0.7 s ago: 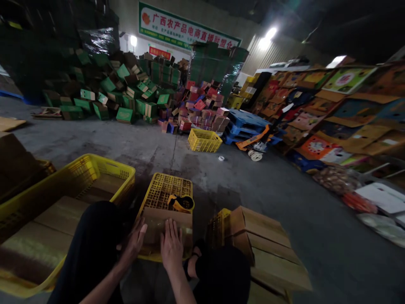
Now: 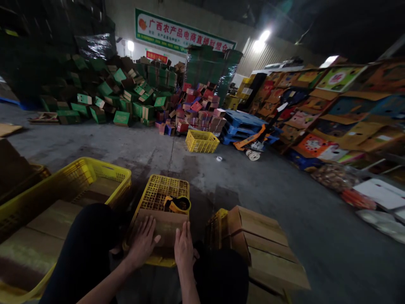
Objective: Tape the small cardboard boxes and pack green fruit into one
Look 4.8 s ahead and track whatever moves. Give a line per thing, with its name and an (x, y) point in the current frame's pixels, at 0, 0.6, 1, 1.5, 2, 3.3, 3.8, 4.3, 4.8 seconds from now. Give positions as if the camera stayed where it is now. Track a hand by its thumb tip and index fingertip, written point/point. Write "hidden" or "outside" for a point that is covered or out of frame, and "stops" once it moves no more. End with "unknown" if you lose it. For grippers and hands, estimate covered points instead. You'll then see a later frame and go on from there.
left hand: (158, 235)/(156, 220) (170, 238)/(176, 226) (171, 239)/(176, 226) (188, 234)/(189, 230) (189, 232)/(190, 226) (147, 240)/(141, 222) (134, 224)/(139, 219) (131, 224)/(139, 220) (138, 228)/(142, 223)
right hand: (178, 230)/(185, 222) (183, 229)/(186, 223) (183, 238)/(184, 235) (186, 243)/(185, 236) (187, 244)/(184, 239) (175, 232)/(184, 223) (146, 235)/(157, 222) (136, 233)/(135, 218) (154, 239)/(158, 224)

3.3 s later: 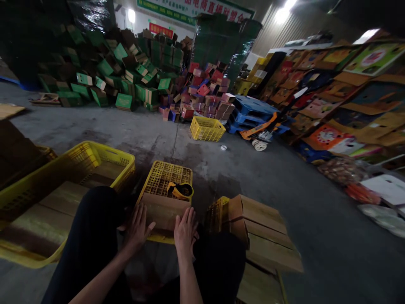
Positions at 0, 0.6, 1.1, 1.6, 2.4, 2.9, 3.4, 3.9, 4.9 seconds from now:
left hand: (152, 222)/(146, 206) (139, 208)/(144, 203) (137, 207)/(144, 204) (144, 211)/(147, 207) (173, 222)/(176, 210) (183, 226)/(190, 215) (151, 215)/(149, 202) (147, 207)/(146, 199) (143, 203)/(144, 199)
right hand: (179, 216)/(187, 208) (151, 218)/(162, 206) (141, 215)/(141, 202) (159, 221)/(163, 208) unknown

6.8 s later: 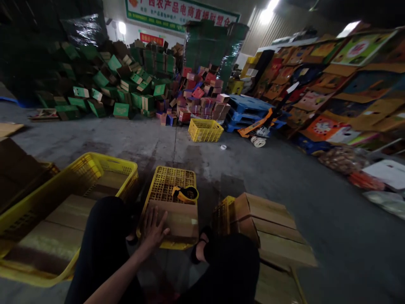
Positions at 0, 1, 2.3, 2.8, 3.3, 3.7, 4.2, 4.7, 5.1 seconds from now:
small taped cardboard box: (171, 221) (171, 221) (171, 221) (171, 221) (171, 221) (170, 222) (169, 222) (184, 214) (179, 215)
left hand: (165, 226)/(166, 212) (166, 228)/(166, 214) (151, 219)/(153, 208) (158, 225)/(157, 213) (182, 232)/(188, 219) (160, 224)/(156, 209) (153, 219)/(147, 209) (161, 216)/(165, 209) (166, 228)/(172, 208)

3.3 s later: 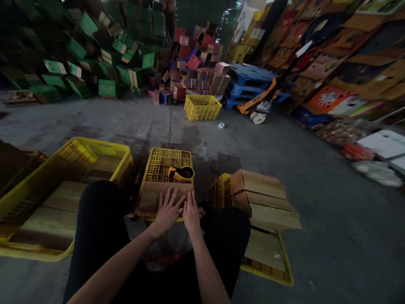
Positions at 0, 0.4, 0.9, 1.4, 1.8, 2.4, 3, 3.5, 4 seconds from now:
small taped cardboard box: (165, 199) (167, 200) (166, 200) (178, 193) (171, 194) (161, 194) (159, 195) (148, 195) (156, 194)
left hand: (180, 208)/(185, 196) (158, 202)/(154, 189) (151, 198)/(145, 190) (157, 195)/(162, 188) (161, 206)/(166, 187) (156, 200)/(160, 188) (170, 199)/(176, 184) (148, 194)/(154, 178) (139, 190)/(139, 175)
right hand: (187, 201)/(189, 191) (189, 201)/(193, 197) (189, 200)/(193, 191) (166, 199)/(174, 182) (160, 203)/(161, 185) (173, 211)/(173, 195) (176, 198)/(175, 184) (166, 208)/(165, 198) (181, 202)/(183, 195)

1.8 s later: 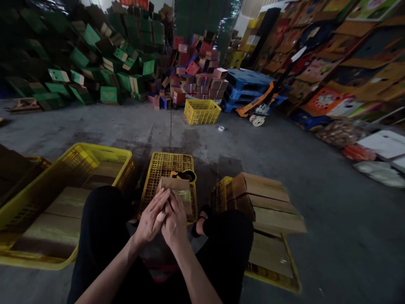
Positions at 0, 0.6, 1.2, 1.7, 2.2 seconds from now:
small taped cardboard box: (174, 199) (164, 200) (163, 201) (151, 201) (159, 200)
left hand: (164, 212)/(169, 192) (159, 206)/(163, 193) (173, 205)/(178, 189) (151, 199)/(156, 184) (143, 195)/(141, 180)
right hand: (163, 209)/(164, 191) (176, 216)/(176, 200) (179, 203)/(177, 189) (168, 214)/(168, 203) (184, 207)/(185, 200)

